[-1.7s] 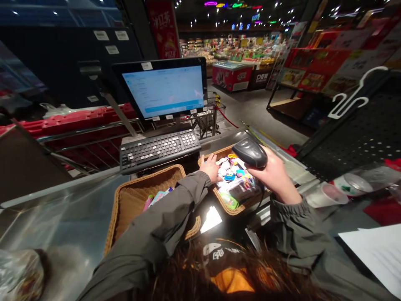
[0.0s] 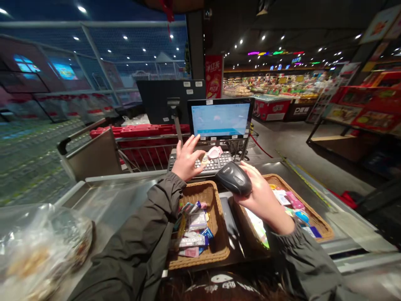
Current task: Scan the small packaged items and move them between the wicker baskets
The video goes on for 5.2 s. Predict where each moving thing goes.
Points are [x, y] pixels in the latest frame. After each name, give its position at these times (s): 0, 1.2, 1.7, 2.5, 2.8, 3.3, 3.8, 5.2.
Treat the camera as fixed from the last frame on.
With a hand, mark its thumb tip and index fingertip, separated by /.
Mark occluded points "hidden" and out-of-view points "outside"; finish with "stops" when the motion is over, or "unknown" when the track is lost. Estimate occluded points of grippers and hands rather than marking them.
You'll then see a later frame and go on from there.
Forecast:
black handheld barcode scanner: [234, 179] [225, 188] [226, 189] [211, 198] [214, 195] [275, 181] [308, 184] [301, 181]
small pink and white candy packet: [212, 154] [197, 157] [194, 173] [175, 206] [172, 214] [178, 211] [185, 208] [185, 208]
left hand: [204, 164]/[204, 156] [191, 167]/[191, 159] [187, 182]/[188, 174] [174, 212]/[173, 207] [172, 221]/[170, 213] [208, 208]/[208, 195] [255, 210]/[255, 201] [253, 178]/[254, 181]
right hand: [237, 193]/[230, 176] [227, 201]/[221, 183] [227, 203]/[222, 185] [214, 210]/[209, 191] [217, 208]/[211, 189] [271, 195]/[272, 180] [299, 195]/[305, 180] [297, 193]/[300, 175]

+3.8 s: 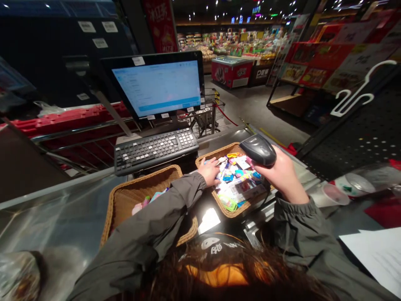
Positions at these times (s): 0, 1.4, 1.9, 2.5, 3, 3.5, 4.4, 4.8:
black handheld barcode scanner: [258, 150] [253, 148] [213, 155] [179, 177] [175, 182] [175, 187] [219, 165] [245, 160]
egg-shaped chocolate candy: hidden [221, 159] [171, 129] [139, 145] [142, 157] [161, 189] [170, 185] [169, 186]
left hand: [220, 183]/[220, 174] [215, 153]/[216, 156] [156, 128]/[158, 131] [116, 145]/[121, 150] [120, 160]/[123, 163] [146, 190]/[149, 192] [171, 188]/[169, 181] [195, 176]/[197, 169]
right hand: [251, 163]/[256, 147] [250, 161]/[253, 142] [216, 170]/[209, 151] [187, 191]/[173, 175] [183, 198]/[169, 182] [181, 202]/[171, 190] [218, 180]/[217, 157] [241, 172]/[247, 150]

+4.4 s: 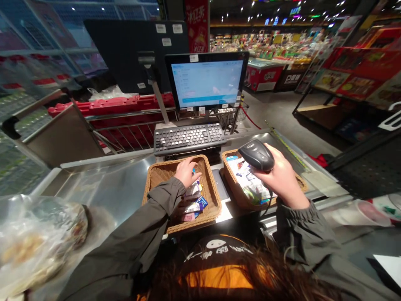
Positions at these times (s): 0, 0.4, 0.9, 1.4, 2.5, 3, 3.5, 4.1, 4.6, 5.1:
black handheld barcode scanner: [256, 156] [281, 155] [283, 152] [284, 150] [224, 152] [223, 159] [224, 160] [219, 163] [211, 169] [258, 153]
flat red and white snack packet: hidden hidden hidden hidden [192, 137] [191, 140] [189, 146] [186, 169] [180, 183] [181, 183]
left hand: [200, 173]/[198, 167] [223, 166]/[224, 160] [230, 159]/[231, 160] [236, 159]/[236, 161] [177, 134]/[179, 140] [174, 137]/[176, 143] [175, 142]/[175, 148] [177, 163]/[177, 167] [173, 178]/[175, 178] [211, 170]/[210, 167]
right hand: [253, 169]/[255, 148] [275, 166]/[284, 146] [278, 164]/[285, 145] [280, 162]/[287, 143] [228, 167]/[220, 150] [227, 174]/[219, 156] [228, 175]/[221, 158] [222, 176]/[216, 164] [215, 180]/[209, 169] [256, 165]/[255, 151]

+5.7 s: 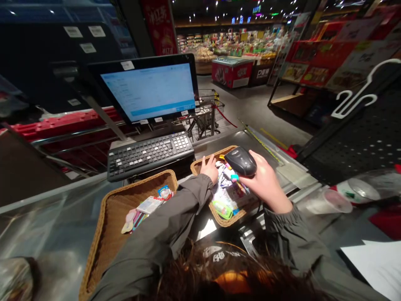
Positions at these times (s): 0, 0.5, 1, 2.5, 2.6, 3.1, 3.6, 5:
black handheld barcode scanner: [241, 161] [243, 158] [229, 163] [160, 191] [162, 191] [167, 193] [176, 196] [239, 163]
white and purple candy stick pack: hidden hidden [198, 152] [47, 200] [65, 204] [120, 219] [138, 230] hidden
right hand: [239, 174]/[241, 155] [241, 171]/[242, 154] [228, 174]/[229, 156] [166, 207]/[155, 189] [168, 207]/[158, 191] [172, 209]/[164, 196] [183, 209]/[174, 195] [236, 177]/[239, 158]

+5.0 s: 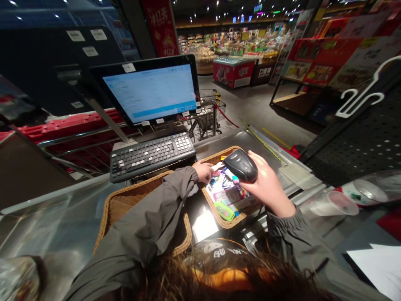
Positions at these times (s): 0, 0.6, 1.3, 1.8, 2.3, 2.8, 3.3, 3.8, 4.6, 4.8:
black handheld barcode scanner: [241, 165] [209, 171] [151, 192] [153, 191] [155, 193] [155, 195] [173, 194] [242, 168] [257, 162] [257, 162]
white and purple candy stick pack: [217, 167] [174, 152] [99, 169] [93, 177] [111, 191] [126, 209] [131, 213] [132, 219] stops
colorful pink and yellow candy card pack: hidden hidden hidden hidden hidden hidden hidden [227, 202] [237, 192] [229, 178]
left hand: [214, 175]/[214, 171] [157, 149]/[161, 154] [98, 169]/[108, 173] [95, 175]/[104, 178] [104, 189]/[111, 192] [117, 206]/[123, 209] [127, 212]/[128, 209] [195, 191]/[196, 186] [224, 188]/[225, 190] [216, 176]/[217, 180]
right hand: [238, 178]/[241, 159] [211, 184]/[206, 165] [161, 208]/[145, 190] [161, 206]/[147, 187] [163, 208]/[152, 192] [162, 209]/[152, 194] [179, 207]/[171, 192] [239, 181]/[244, 158] [254, 174]/[259, 153] [252, 175]/[258, 154]

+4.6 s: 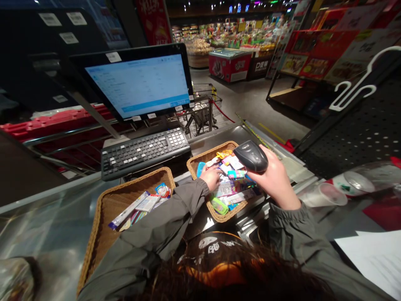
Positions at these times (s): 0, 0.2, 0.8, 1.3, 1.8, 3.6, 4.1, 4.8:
black handheld barcode scanner: [251, 156] [251, 157] [196, 177] [150, 196] [141, 203] [171, 199] [250, 169] [263, 163]
colorful pink and yellow candy card pack: [231, 187] [222, 173] [139, 146] [46, 161] [28, 163] [138, 208] [131, 212] [131, 212]
left hand: [219, 184]/[220, 185] [210, 172]/[211, 175] [139, 150]/[145, 154] [81, 163]/[93, 167] [65, 166]/[77, 170] [129, 212]/[129, 211] [207, 187]/[207, 171] [229, 175]/[229, 170]
right hand: [247, 169]/[252, 148] [245, 170]/[252, 149] [202, 190]/[193, 171] [160, 210]/[149, 195] [151, 216]/[138, 198] [180, 213]/[170, 195] [243, 183]/[250, 158] [258, 175]/[263, 154]

